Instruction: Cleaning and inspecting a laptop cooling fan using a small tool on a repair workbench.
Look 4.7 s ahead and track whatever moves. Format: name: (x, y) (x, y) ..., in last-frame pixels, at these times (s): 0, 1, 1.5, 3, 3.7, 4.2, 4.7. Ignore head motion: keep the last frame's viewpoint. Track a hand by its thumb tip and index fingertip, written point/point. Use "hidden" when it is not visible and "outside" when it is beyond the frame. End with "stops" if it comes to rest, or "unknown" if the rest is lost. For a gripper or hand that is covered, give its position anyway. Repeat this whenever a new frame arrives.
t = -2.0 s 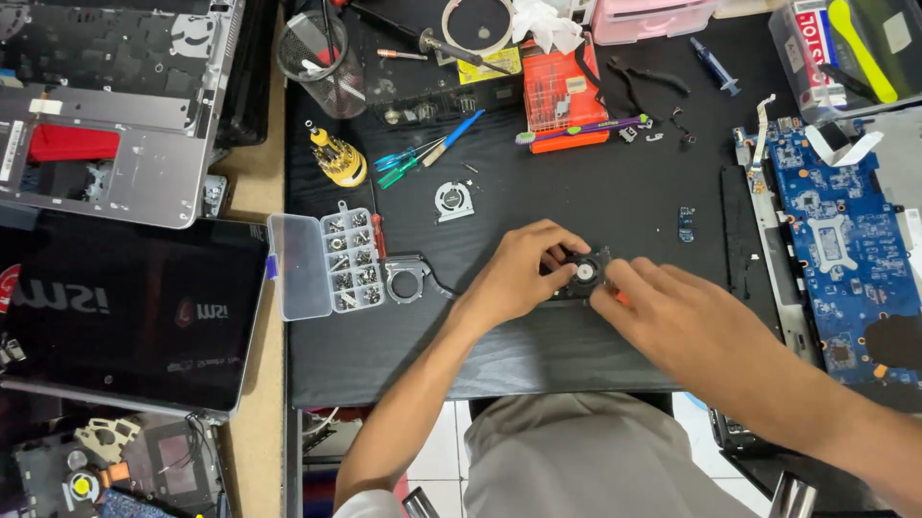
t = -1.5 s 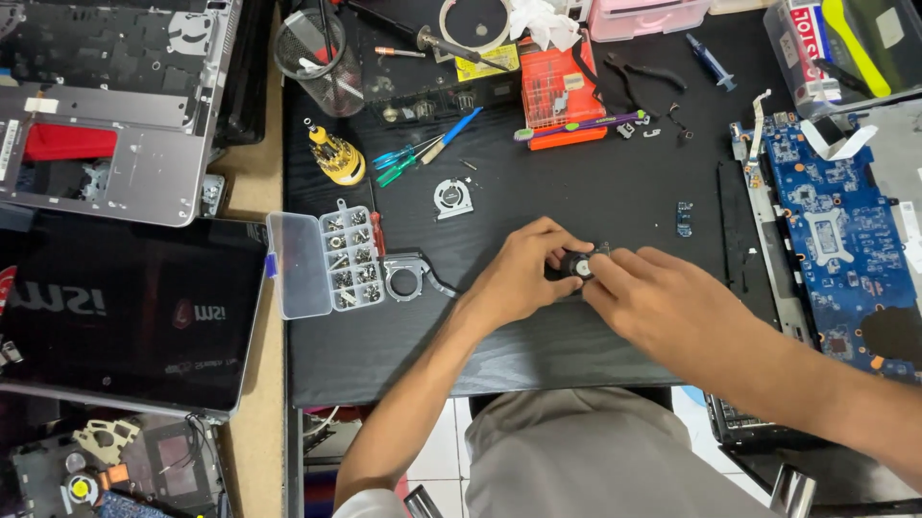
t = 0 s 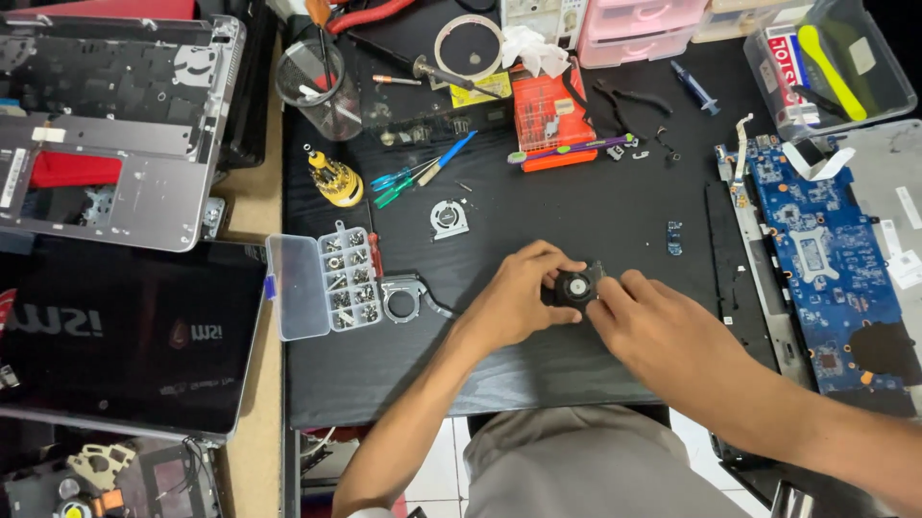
left hand: (576, 319)/(580, 270) (574, 309)/(584, 267) (574, 309)/(584, 271) (571, 313)/(574, 271) (568, 316)/(575, 274) (557, 290)/(578, 254) (565, 279)/(582, 266)
right hand: (637, 319)/(622, 321) (611, 328)/(602, 327) (664, 343)/(591, 309) (645, 323)/(616, 319) (625, 322)/(616, 328) (619, 315)/(617, 321) (619, 330)/(639, 347)

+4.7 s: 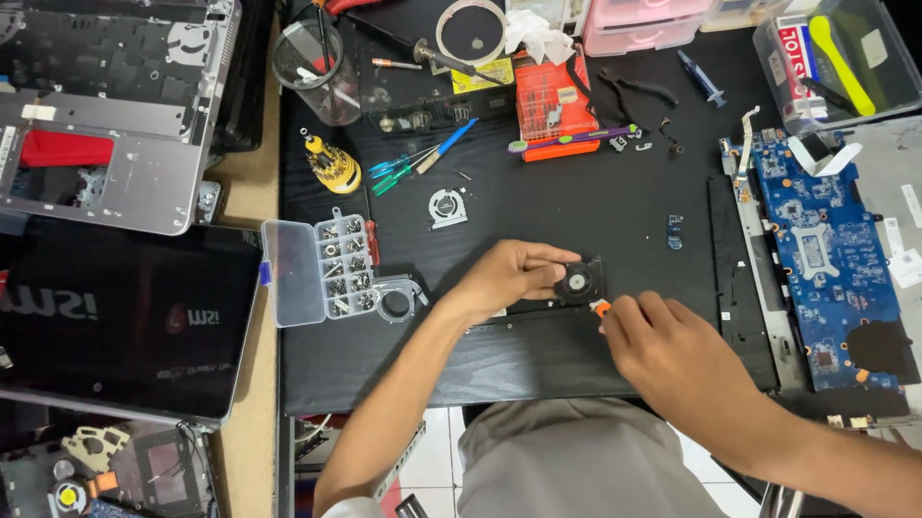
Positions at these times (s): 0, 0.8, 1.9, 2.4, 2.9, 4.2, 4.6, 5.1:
orange and black screwdriver: (601, 308) (606, 314) (612, 319) (609, 315) (614, 318) (636, 313) (659, 273) (646, 214)
left hand: (564, 272)/(582, 259) (570, 293)/(583, 262) (581, 281)/(588, 260) (582, 271)/(587, 253) (582, 283)/(580, 251) stops
right hand: (617, 324)/(637, 341) (645, 346)/(624, 312) (660, 353)/(631, 331) (658, 353)/(619, 327) (614, 341)/(631, 334) (635, 325)/(677, 346) (689, 273)/(665, 276) (652, 225)/(644, 202)

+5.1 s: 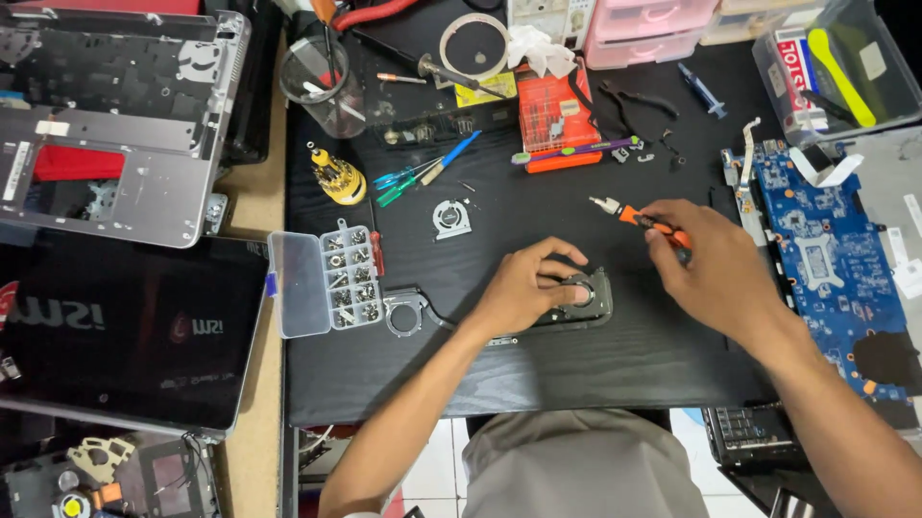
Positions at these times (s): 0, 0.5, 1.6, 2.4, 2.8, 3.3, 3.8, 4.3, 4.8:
orange and black screwdriver: (648, 224) (607, 223) (627, 283) (626, 283) (615, 290) stops
left hand: (587, 296)/(581, 267) (584, 295)/(582, 263) (561, 247)/(573, 253) (564, 252)/(567, 255) (564, 244)/(560, 254) (561, 244)/(557, 254) stops
right hand: (655, 236)/(646, 213) (618, 236)/(611, 220) (623, 291)/(621, 271) (625, 293)/(619, 275) (616, 302)/(614, 279) stops

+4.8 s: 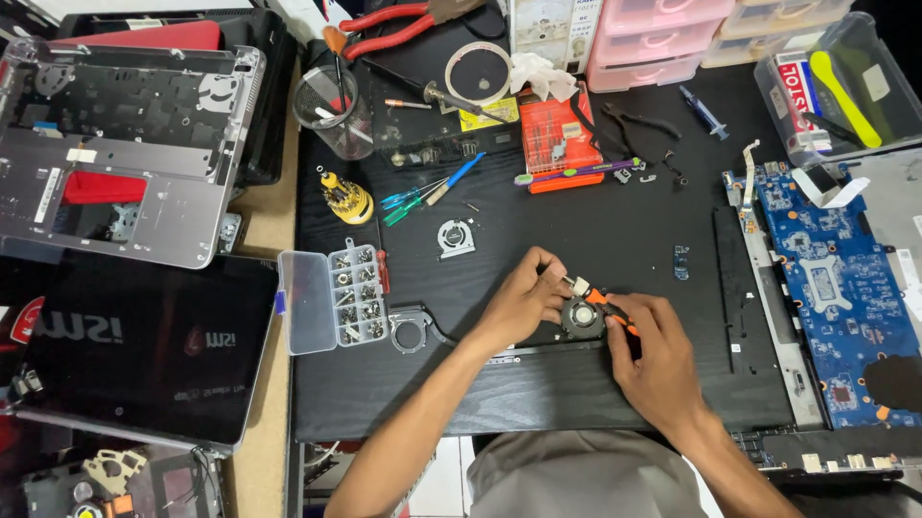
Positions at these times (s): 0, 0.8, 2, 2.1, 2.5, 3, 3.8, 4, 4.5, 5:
orange and black screwdriver: (614, 311) (614, 311) (678, 343) (689, 350) (666, 362) (637, 362) (630, 365) (620, 365) (608, 355) (607, 347)
left hand: (560, 263)/(560, 277) (559, 263)/(563, 278) (582, 318)/(568, 277) (578, 323)/(570, 279) (578, 321)/(573, 284) (582, 319)/(573, 287) (584, 321)/(572, 290) (583, 321)/(570, 290) (583, 320)/(569, 293) (578, 308)/(562, 286)
right hand: (614, 321)/(611, 300) (615, 322)/(613, 300) (672, 347)/(682, 333) (682, 351)/(693, 340) (662, 365)/(667, 352) (627, 359)/(631, 347) (620, 365)/(625, 352) (607, 364)/(612, 347) (612, 375)/(621, 352) (617, 371)/(633, 356)

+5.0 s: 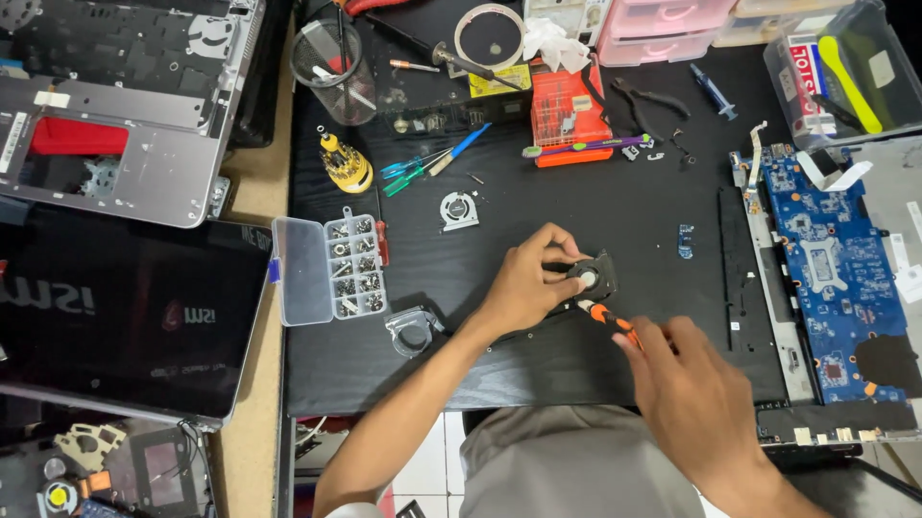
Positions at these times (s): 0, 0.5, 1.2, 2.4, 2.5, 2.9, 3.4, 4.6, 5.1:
orange and black screwdriver: (614, 321) (607, 314) (601, 315) (592, 315) (585, 312) (587, 313) (581, 305) (590, 310) (594, 311)
right hand: (624, 345)/(640, 330) (674, 352)/(611, 321) (619, 328)/(624, 328) (641, 356)/(605, 330) (590, 333)/(612, 350) (585, 330)/(610, 346) (660, 366)/(611, 338) (647, 346)/(608, 333) (591, 332)/(618, 339)

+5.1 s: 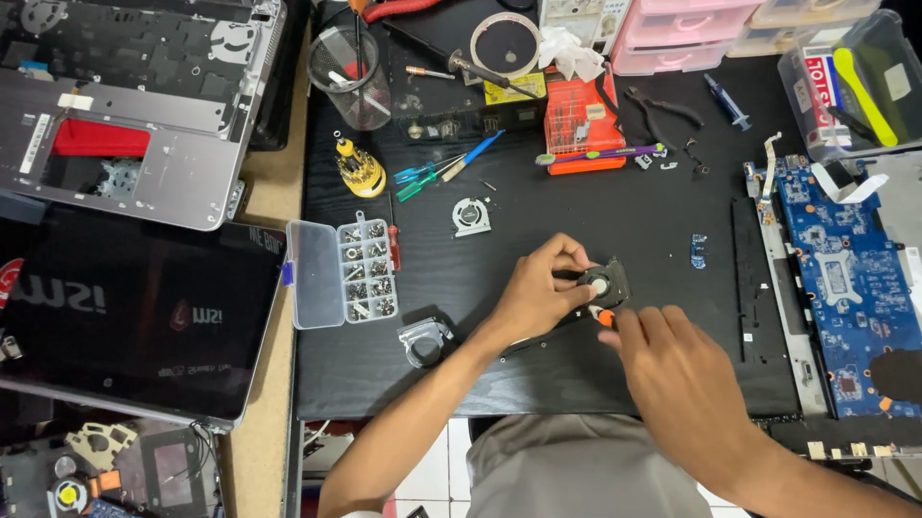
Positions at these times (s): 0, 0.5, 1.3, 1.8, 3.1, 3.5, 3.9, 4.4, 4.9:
orange and black screwdriver: (608, 319) (620, 324) (609, 321) (618, 327) (679, 275) (671, 275) (673, 277) (670, 278) (651, 234)
left hand: (597, 289)/(581, 269) (597, 290)/(581, 270) (596, 289)/(580, 271) (597, 291)/(580, 271) (599, 287)/(601, 264) (587, 300)/(605, 264) (586, 315)/(609, 262) (595, 320)/(608, 252) (598, 305)/(604, 278)
right hand: (605, 340)/(632, 347) (667, 356)/(625, 321) (636, 352)/(637, 349) (670, 363)/(625, 329) (684, 287)/(666, 292) (675, 288)/(656, 293) (678, 289)/(657, 291) (675, 289)/(655, 291) (653, 242)/(655, 226)

